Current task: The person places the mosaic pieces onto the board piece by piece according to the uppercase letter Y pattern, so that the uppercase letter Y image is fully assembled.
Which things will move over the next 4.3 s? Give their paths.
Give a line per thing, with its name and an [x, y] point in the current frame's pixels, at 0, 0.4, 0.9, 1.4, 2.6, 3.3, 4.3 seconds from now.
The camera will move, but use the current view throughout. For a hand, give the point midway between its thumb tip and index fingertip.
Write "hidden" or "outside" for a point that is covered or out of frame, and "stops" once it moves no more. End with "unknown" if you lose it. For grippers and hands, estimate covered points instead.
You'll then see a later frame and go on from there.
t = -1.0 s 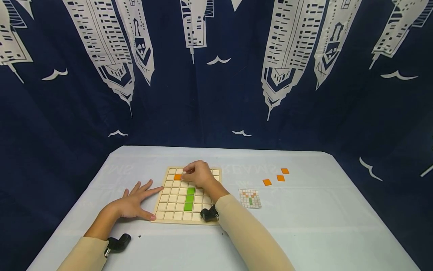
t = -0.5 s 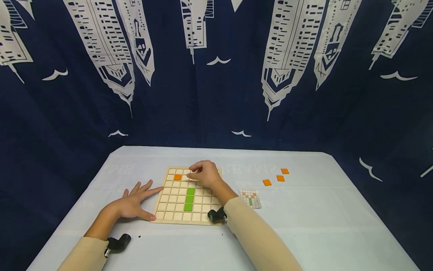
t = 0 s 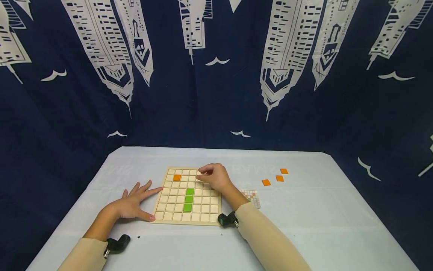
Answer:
right hand: [202, 174] [208, 173] [220, 172] [235, 171] [272, 172] [290, 170] [287, 171]

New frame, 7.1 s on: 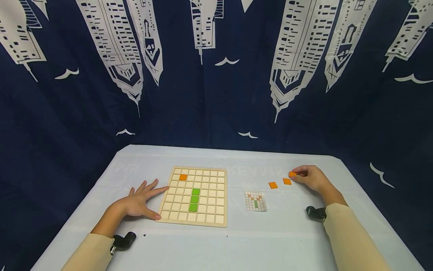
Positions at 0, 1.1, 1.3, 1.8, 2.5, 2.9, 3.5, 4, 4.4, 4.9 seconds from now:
orange square mosaic tile: [292, 174] [293, 176] [291, 176] [287, 179] [280, 184] [275, 186] [269, 187] [262, 189] [255, 191] [244, 192]
right hand: [297, 176] [296, 177] [295, 178] [291, 180] [284, 185] [281, 188] [274, 189] [267, 191] [260, 194] [249, 195]

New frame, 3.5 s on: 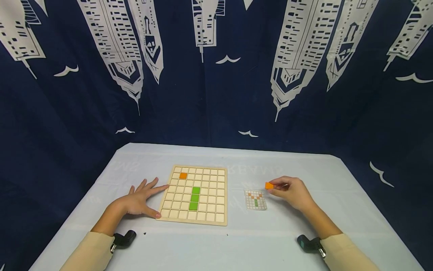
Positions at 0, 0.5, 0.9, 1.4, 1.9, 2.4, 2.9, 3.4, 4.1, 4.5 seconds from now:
orange square mosaic tile: [269, 186] [262, 188] [256, 190] [244, 191] [234, 191] [225, 190] [215, 187] [206, 184] [198, 182] [195, 181]
right hand: [274, 188] [267, 190] [260, 193] [250, 194] [238, 194] [229, 193] [219, 189] [211, 186] [202, 183] [199, 183]

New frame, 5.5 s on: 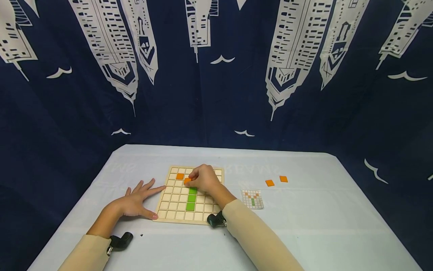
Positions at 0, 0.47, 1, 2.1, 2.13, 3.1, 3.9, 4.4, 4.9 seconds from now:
right hand: [191, 182] [191, 184] [190, 185] [196, 182] [196, 181] [226, 180] [257, 180] [275, 176] [283, 176]

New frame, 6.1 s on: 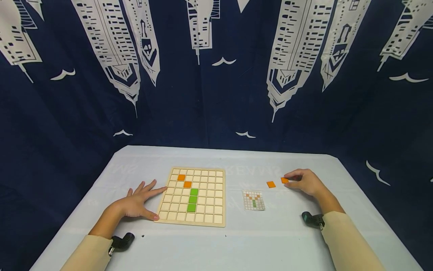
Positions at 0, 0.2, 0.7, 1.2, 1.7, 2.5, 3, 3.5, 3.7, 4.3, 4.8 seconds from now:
orange square mosaic tile: [285, 181] [285, 181] [285, 180] [285, 180] [285, 180] [284, 181] [282, 182] [278, 184] [275, 185] [263, 189] [250, 192]
right hand: [289, 181] [289, 182] [289, 182] [289, 182] [289, 182] [288, 183] [286, 183] [282, 185] [280, 186] [267, 191] [254, 195]

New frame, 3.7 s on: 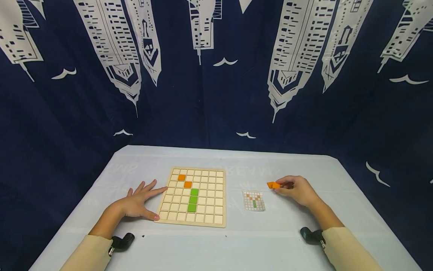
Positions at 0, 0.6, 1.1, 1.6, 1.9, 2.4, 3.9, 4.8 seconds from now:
orange square mosaic tile: [275, 186] [263, 189] [250, 192] [238, 192] [232, 191] [223, 190] [205, 184] [204, 185]
right hand: [280, 187] [268, 192] [255, 195] [243, 194] [237, 194] [228, 192] [209, 186] [209, 187]

